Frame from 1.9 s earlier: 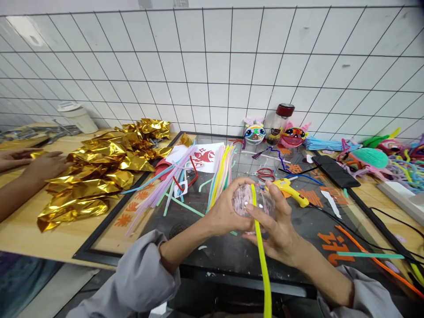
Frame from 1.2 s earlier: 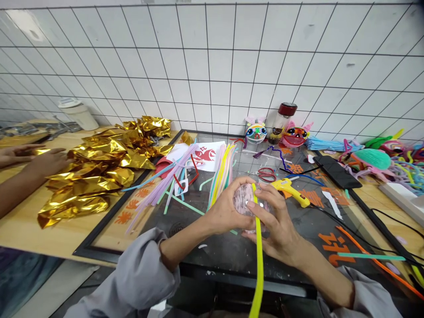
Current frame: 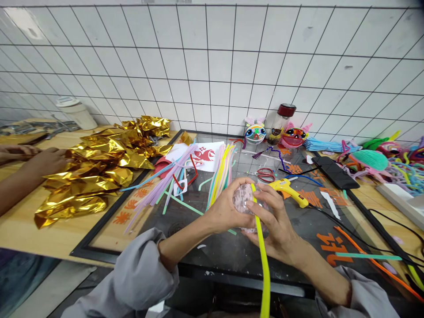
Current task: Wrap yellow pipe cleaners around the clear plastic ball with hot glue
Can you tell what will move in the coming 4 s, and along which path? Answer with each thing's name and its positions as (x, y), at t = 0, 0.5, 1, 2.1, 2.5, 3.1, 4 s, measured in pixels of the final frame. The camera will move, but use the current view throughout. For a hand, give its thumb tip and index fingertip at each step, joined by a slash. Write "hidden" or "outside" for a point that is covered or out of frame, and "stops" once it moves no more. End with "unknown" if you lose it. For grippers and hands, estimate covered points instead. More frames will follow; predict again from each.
clear plastic ball: (250, 203) (250, 203) (248, 203) (248, 206) (250, 208) (251, 204) (243, 193)
long yellow pipe cleaner: (264, 254) (270, 253) (271, 253) (278, 255) (279, 256) (257, 152) (217, 136)
left hand: (258, 224)/(255, 187) (263, 232)/(255, 185) (259, 229)/(256, 185) (265, 227)/(269, 187) (265, 241)/(265, 186) (261, 219)/(254, 182) (244, 187)/(247, 175)
right hand: (250, 227)/(248, 207) (251, 226)/(248, 205) (253, 226)/(250, 206) (253, 223)/(252, 203) (250, 226)/(250, 198) (240, 229)/(253, 179) (252, 209)/(252, 176)

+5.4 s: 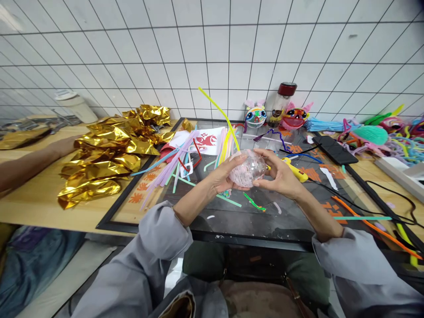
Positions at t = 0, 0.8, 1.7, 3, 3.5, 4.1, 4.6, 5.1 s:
clear plastic ball: (247, 169) (248, 170) (254, 163) (252, 169) (253, 169) stops
long yellow pipe cleaner: (223, 114) (221, 112) (254, 112) (239, 106) (232, 106) (234, 105) (235, 103) (239, 100)
left hand: (248, 155)/(252, 159) (251, 162)/(251, 156) (264, 172)/(252, 148) (261, 175)/(250, 154) (259, 168)/(250, 155) (258, 162)/(251, 155) stops
right hand: (251, 183)/(251, 152) (252, 186)/(253, 157) (256, 180)/(261, 156) (255, 188)/(261, 155) (256, 187)/(257, 154) (256, 186)/(257, 155) (257, 188)/(257, 156) (258, 189)/(257, 158)

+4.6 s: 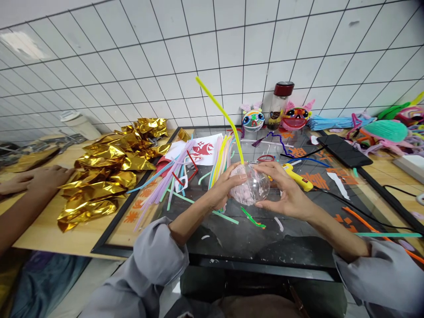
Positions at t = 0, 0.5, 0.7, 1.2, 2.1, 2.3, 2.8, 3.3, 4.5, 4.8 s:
long yellow pipe cleaner: (224, 113) (228, 109) (230, 108) (229, 108) (229, 107) (228, 109) (225, 111) (223, 108) (210, 113) (212, 111)
yellow hot glue gun: (295, 177) (295, 177) (295, 177) (295, 177) (295, 177) (295, 177) (295, 177) (295, 177) (283, 172) (285, 173)
left hand: (249, 177)/(248, 165) (252, 179)/(249, 165) (252, 180)/(248, 165) (250, 177)/(249, 164) (250, 176)/(247, 164) (253, 184)/(247, 165) (257, 193)/(248, 166) (255, 189)/(247, 165) (252, 184)/(241, 163) (251, 185)/(241, 164)
right hand: (254, 203)/(252, 168) (255, 205)/(252, 171) (256, 204)/(252, 171) (255, 203)/(253, 171) (256, 204)/(252, 173) (255, 205)/(252, 173) (254, 205)/(251, 171) (253, 210)/(253, 166) (283, 171)/(297, 172) (285, 177)/(293, 176)

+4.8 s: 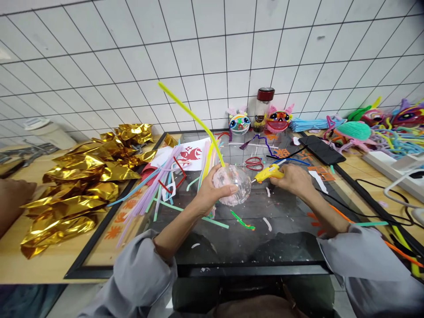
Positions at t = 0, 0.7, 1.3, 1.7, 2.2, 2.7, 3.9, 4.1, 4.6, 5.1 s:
clear plastic ball: (232, 185) (239, 192) (242, 195) stops
long yellow pipe cleaner: (195, 117) (229, 122) (227, 120) (233, 122) (228, 122) (232, 121) (228, 122) (230, 121) (224, 118) (221, 124)
yellow hot glue gun: (271, 173) (274, 160) stops
left hand: (238, 188)/(229, 168) (248, 200)/(235, 172) (251, 206)/(240, 175) stops
right hand: (272, 177)/(279, 176) (271, 170)/(285, 162) (270, 171)/(282, 164) stops

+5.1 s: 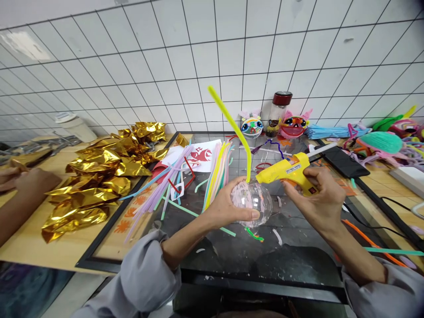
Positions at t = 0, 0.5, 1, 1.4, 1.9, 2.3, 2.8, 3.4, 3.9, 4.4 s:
long yellow pipe cleaner: (236, 128) (241, 120) (234, 126) (232, 125) (237, 118) (241, 121) (237, 122) (240, 122) (238, 123) (236, 120)

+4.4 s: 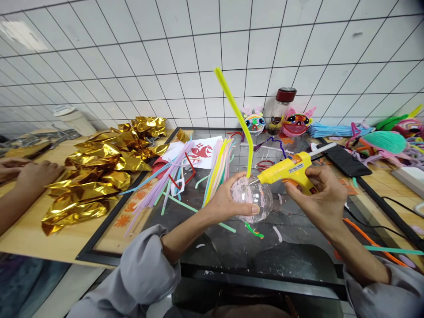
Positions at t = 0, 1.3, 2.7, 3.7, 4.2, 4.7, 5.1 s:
long yellow pipe cleaner: (239, 116) (238, 120) (232, 118) (233, 117) (253, 118) (232, 121) (235, 119)

